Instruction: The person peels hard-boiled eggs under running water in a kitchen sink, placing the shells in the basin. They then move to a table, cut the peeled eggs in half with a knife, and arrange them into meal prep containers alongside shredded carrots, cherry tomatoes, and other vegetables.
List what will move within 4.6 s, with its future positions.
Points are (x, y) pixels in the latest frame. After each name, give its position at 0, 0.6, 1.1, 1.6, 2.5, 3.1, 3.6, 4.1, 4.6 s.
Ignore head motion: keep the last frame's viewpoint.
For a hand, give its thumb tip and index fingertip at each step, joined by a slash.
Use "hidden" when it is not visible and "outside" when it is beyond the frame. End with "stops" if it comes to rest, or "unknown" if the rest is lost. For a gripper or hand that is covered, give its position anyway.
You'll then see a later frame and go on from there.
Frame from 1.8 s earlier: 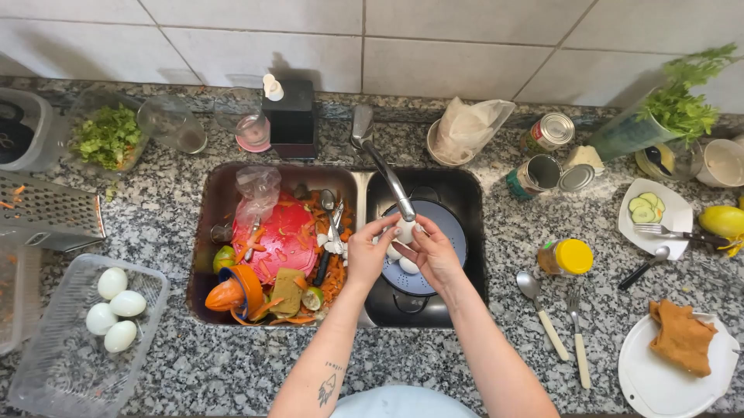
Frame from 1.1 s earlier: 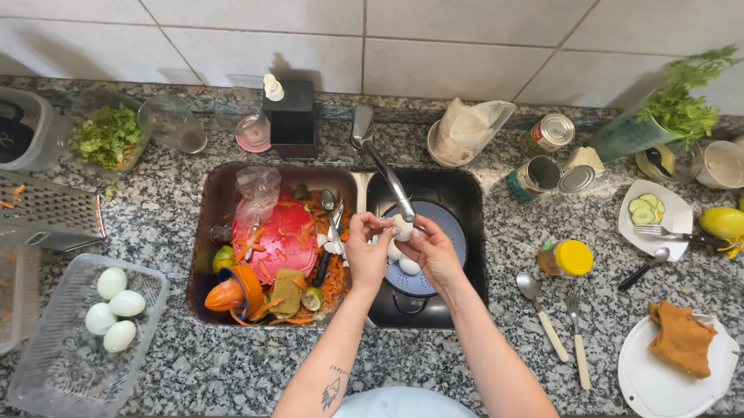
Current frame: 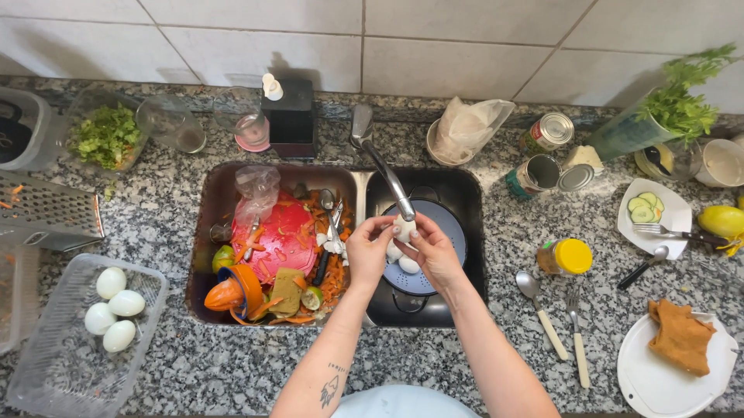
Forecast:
white hard-boiled egg: (405, 229) (405, 230) (406, 228) (403, 227) (405, 227) (404, 226) (405, 227) (415, 218) (389, 254)
left hand: (400, 228)/(394, 218) (402, 230)/(397, 218) (407, 233)/(401, 213) (404, 232)/(392, 219) (404, 232)/(397, 221) (401, 234)/(400, 216) (403, 234)/(400, 216) (385, 235)/(386, 207) (400, 262)/(392, 238)
right hand: (407, 230)/(407, 211) (412, 225)/(406, 211) (420, 218)/(409, 209) (413, 221)/(406, 207) (413, 220)/(409, 208) (415, 215)/(407, 206) (411, 214)/(406, 208) (428, 207)/(414, 210) (396, 272)/(406, 235)

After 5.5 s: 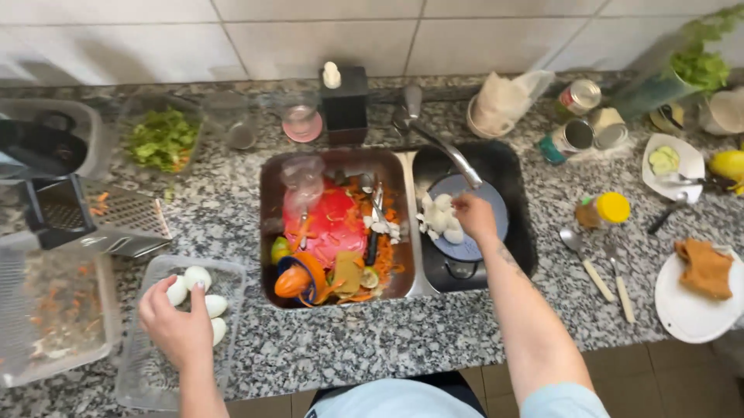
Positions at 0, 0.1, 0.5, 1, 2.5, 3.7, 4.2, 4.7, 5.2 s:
white hard-boiled egg: (176, 291) (177, 289) (203, 300) stops
white hard-boiled egg: (455, 235) (455, 235) (477, 228) (536, 199) (470, 195) (474, 192) stops
left hand: (196, 288)/(174, 281) (221, 292)/(198, 282) (338, 284)/(326, 273) (459, 269)/(458, 259) (462, 193)/(459, 180) (460, 188)/(465, 183) (475, 192)/(477, 189) (472, 194)/(470, 193) (479, 200)/(468, 192)
right hand: (457, 214)/(452, 205) (475, 238)/(468, 227) (479, 239)/(481, 219) (534, 209)/(538, 189) (477, 194)/(473, 182) (482, 188)/(469, 186) (479, 189)/(464, 196) (482, 193)/(470, 187) (486, 192)/(473, 185)

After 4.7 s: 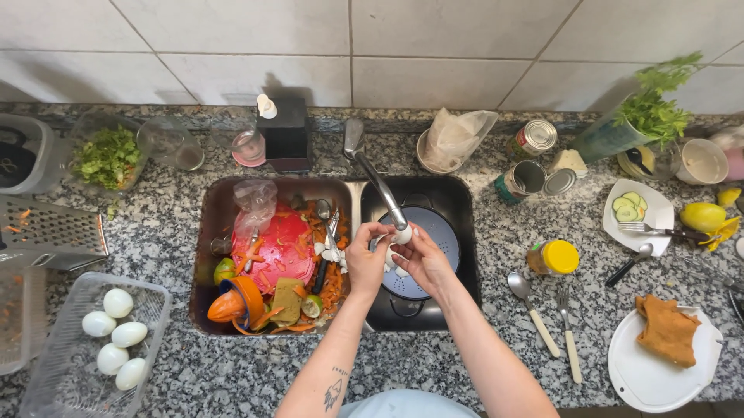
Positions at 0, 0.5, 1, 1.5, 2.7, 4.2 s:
left hand: (391, 234)/(386, 234) (401, 241)/(391, 231) (408, 248)/(395, 244) (405, 246)/(400, 240) (403, 246)/(400, 241) (396, 239)/(395, 231)

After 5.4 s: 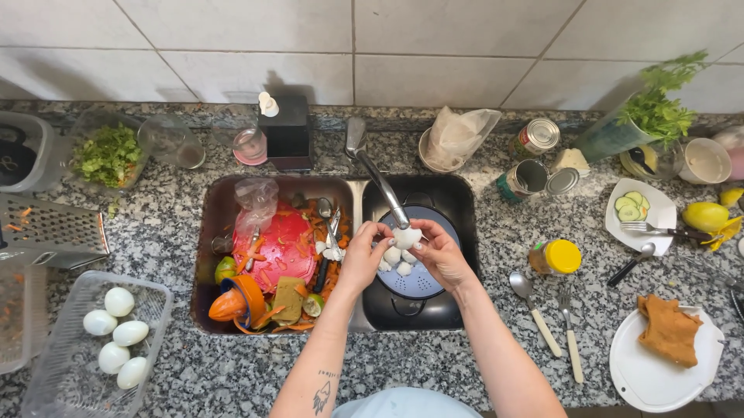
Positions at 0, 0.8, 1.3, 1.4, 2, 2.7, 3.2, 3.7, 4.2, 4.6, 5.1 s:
left hand: (393, 238)/(390, 236) (392, 233)/(390, 235) (397, 231)/(384, 230) (395, 232)/(384, 230) (393, 235)/(392, 225) (393, 234)/(385, 223) (393, 235)/(384, 229) (400, 238)/(392, 221) (390, 237)/(386, 222) (392, 240)/(390, 232) (389, 237)/(393, 234)
right hand: (413, 246)/(415, 226) (416, 239)/(415, 220) (417, 230)/(404, 227) (417, 230)/(405, 226) (409, 238)/(405, 227) (402, 238)/(408, 218) (404, 236)/(405, 218) (411, 230)/(405, 218) (403, 232)/(402, 216) (407, 226)/(403, 214) (417, 222)/(409, 218)

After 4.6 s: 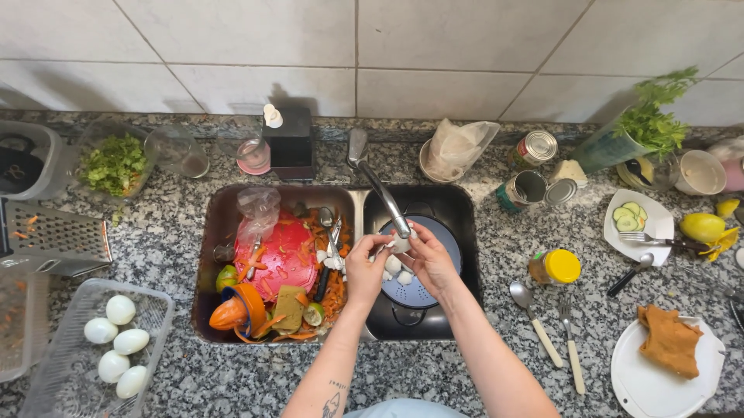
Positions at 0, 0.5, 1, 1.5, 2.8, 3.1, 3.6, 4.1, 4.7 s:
white hard-boiled egg: (400, 242) (409, 240) (396, 246) (369, 270) (145, 313) stops
white hard-boiled egg: hidden hidden hidden (404, 267) (453, 241) (474, 235) (402, 237) (408, 244) (405, 243)
left hand: (394, 248)/(392, 240) (391, 245)/(394, 242) (392, 246)/(394, 236) (383, 274)/(372, 258) (374, 282)/(373, 268) (397, 268)/(397, 255) (402, 244)/(393, 222) (404, 242)/(400, 228) (399, 236)/(395, 230)
right hand: (409, 234)/(404, 222) (418, 231)/(410, 227) (408, 239)/(403, 228) (398, 236)/(400, 226) (454, 257)/(456, 231) (475, 247)/(478, 225) (412, 240)/(411, 227) (419, 240)/(411, 232) (421, 236)/(401, 239)

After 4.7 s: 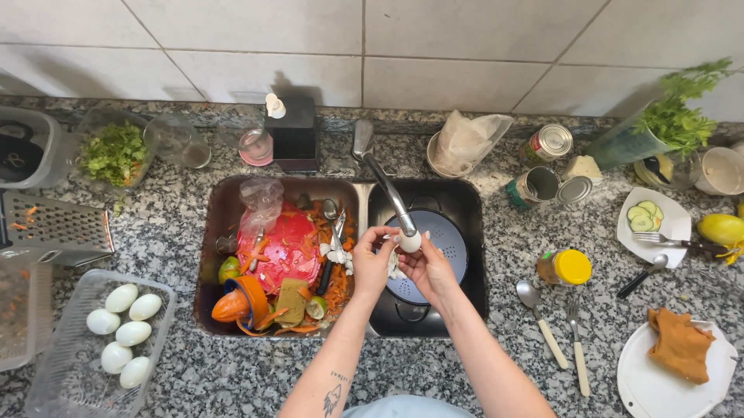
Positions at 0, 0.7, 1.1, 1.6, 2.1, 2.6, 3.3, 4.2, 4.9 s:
left hand: (403, 235)/(399, 229) (400, 239)/(391, 223) (408, 240)/(397, 232) (394, 237)/(386, 232) (396, 243)/(399, 228) (409, 249)/(398, 228) (397, 241)/(386, 236) (408, 248)/(400, 228) (379, 229)/(387, 220)
right hand: (425, 234)/(405, 237) (412, 245)/(416, 231) (415, 242)/(413, 227) (408, 244)/(409, 226) (413, 238)/(414, 220) (416, 232)/(412, 219) (414, 237)/(413, 225) (414, 231)/(406, 225) (416, 237)/(414, 231)

